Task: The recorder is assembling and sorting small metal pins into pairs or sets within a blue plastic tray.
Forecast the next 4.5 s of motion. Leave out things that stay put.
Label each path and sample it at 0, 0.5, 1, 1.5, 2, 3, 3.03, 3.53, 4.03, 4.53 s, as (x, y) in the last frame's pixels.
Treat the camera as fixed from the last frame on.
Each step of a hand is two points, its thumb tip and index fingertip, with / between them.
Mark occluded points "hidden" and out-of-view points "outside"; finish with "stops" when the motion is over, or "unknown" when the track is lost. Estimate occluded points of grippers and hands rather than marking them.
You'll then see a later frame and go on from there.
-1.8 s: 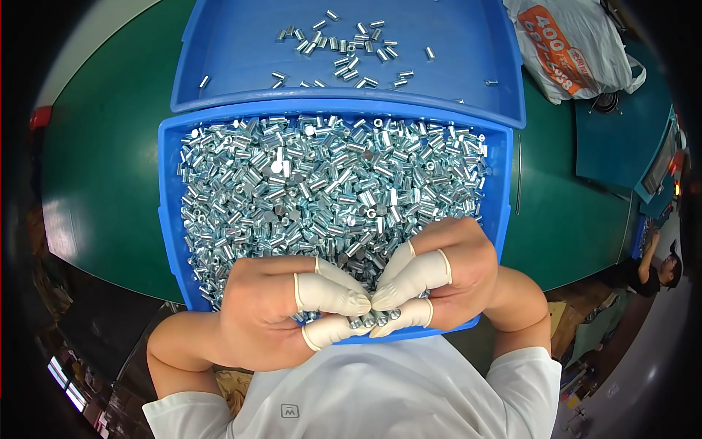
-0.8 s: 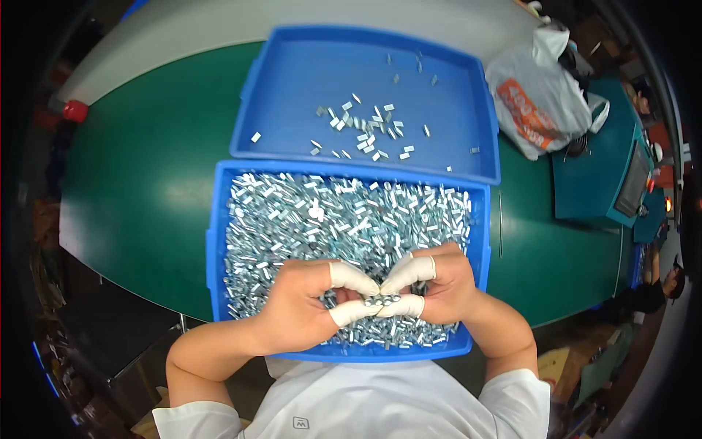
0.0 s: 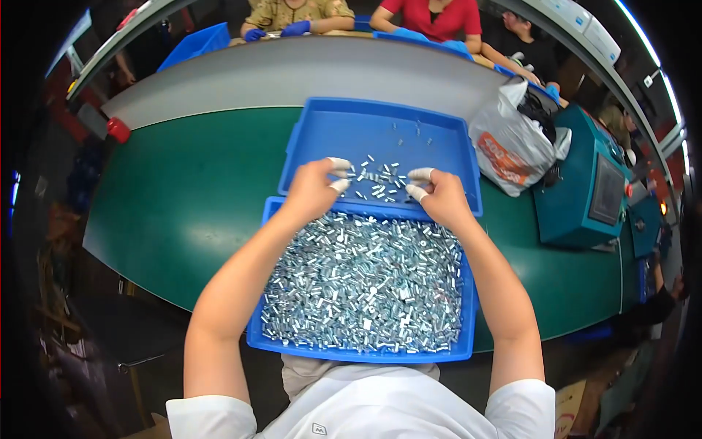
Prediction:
left hand: (346, 181)/(346, 165) (343, 278)/(351, 257) (328, 266)/(339, 248) (330, 269)/(340, 257) (325, 269)/(335, 257) (345, 285)/(349, 275) (344, 285)/(348, 276) (341, 285)/(345, 274) (350, 298)/(349, 292) (348, 259)/(351, 252)
right hand: (410, 187)/(413, 174) (398, 281)/(388, 264) (391, 279)/(384, 269) (396, 286)/(389, 277) (391, 285)/(386, 277) (399, 283)/(394, 279) (399, 283)/(394, 279) (398, 283)/(395, 276) (410, 280)/(406, 275) (403, 275)/(403, 267)

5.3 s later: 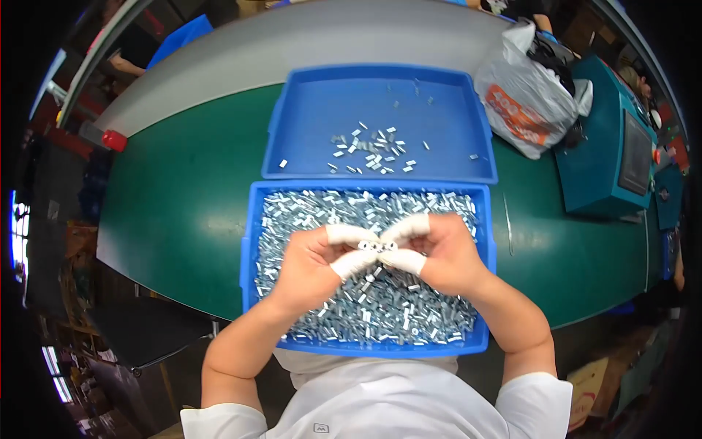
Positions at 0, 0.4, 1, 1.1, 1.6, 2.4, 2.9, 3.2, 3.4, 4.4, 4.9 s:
bunch of silver metal pins: (377, 246) (394, 259) (400, 269) (400, 270) (400, 273) (392, 294) (396, 301) (395, 303) (396, 303) (395, 308) (394, 309)
left hand: (374, 257)/(379, 238) (385, 267)/(391, 252) (390, 280)/(396, 262) (390, 280)/(395, 263) (388, 284)/(395, 266) (376, 308)/(380, 283) (382, 311)/(389, 285) (381, 314)/(388, 286) (382, 316)/(389, 287) (382, 320)/(387, 293) (383, 321)/(385, 296)
right hand: (389, 257)/(383, 244) (398, 267)/(395, 255) (403, 278)/(401, 265) (402, 279)/(400, 266) (401, 283)/(400, 268) (397, 306)/(396, 286) (400, 307)/(396, 289) (399, 312)/(399, 291) stops

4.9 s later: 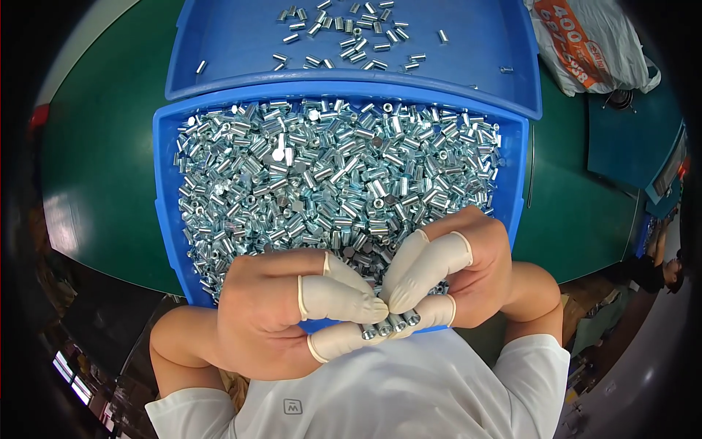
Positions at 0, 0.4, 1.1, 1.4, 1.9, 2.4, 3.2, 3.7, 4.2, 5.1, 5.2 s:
bunch of silver metal pins: (391, 325) (391, 321) (388, 323) (390, 325) (388, 299) (394, 62) hidden hidden hidden hidden hidden
left hand: (372, 336)/(376, 308) (371, 328)/(383, 302) (373, 338)/(380, 304) (371, 335)/(382, 305) (369, 309)/(373, 283) (382, 80)/(379, 53) (345, 167)/(322, 29) (240, 250)/(216, 206) (278, 278)/(276, 236) (347, 192)/(355, 160) (344, 198)/(353, 170)
right hand: (399, 328)/(398, 300) (398, 331)/(399, 300) (398, 329)/(397, 301) (398, 331)/(397, 303) (394, 309)/(396, 281) (397, 74)/(394, 54) (407, 134)/(455, 22) (462, 231)/(469, 197) (429, 270)/(441, 225) (390, 196)/(388, 173) (388, 196)/(387, 173)

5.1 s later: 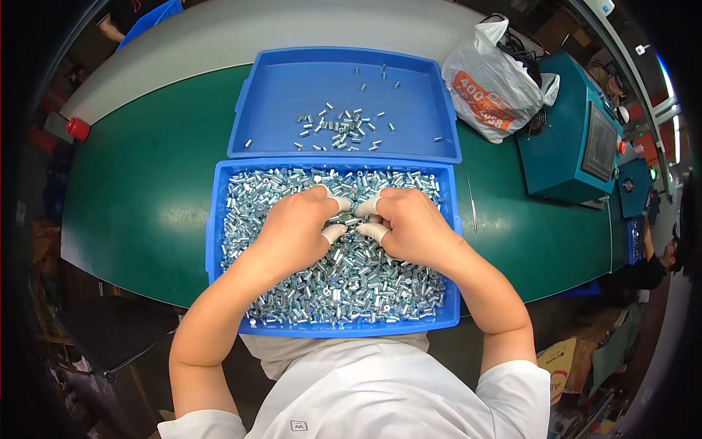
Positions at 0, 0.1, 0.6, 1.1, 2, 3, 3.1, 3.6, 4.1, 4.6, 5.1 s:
bunch of silver metal pins: hidden hidden (350, 222) (347, 219) (352, 226) (365, 209) (363, 211) (353, 226) (356, 248) (363, 261) (368, 266)
left hand: (337, 227)/(342, 205) (335, 230)/(341, 212) (330, 231)/(338, 213) (337, 232)/(344, 213) (352, 244)/(340, 217) (321, 233)/(326, 219) (318, 233)/(323, 220) (341, 244)/(341, 226) (341, 260)/(339, 244) (347, 272)/(342, 254) (350, 280)/(345, 259)
right hand: (365, 228)/(362, 212) (364, 228)/(361, 212) (356, 227)/(355, 214) (350, 225)/(351, 218) (353, 237)/(343, 229) (360, 214)/(353, 208) (359, 219)/(352, 210) (355, 233)/(349, 225) (356, 257)/(351, 239) (363, 269)/(358, 251) (367, 272)/(357, 255)

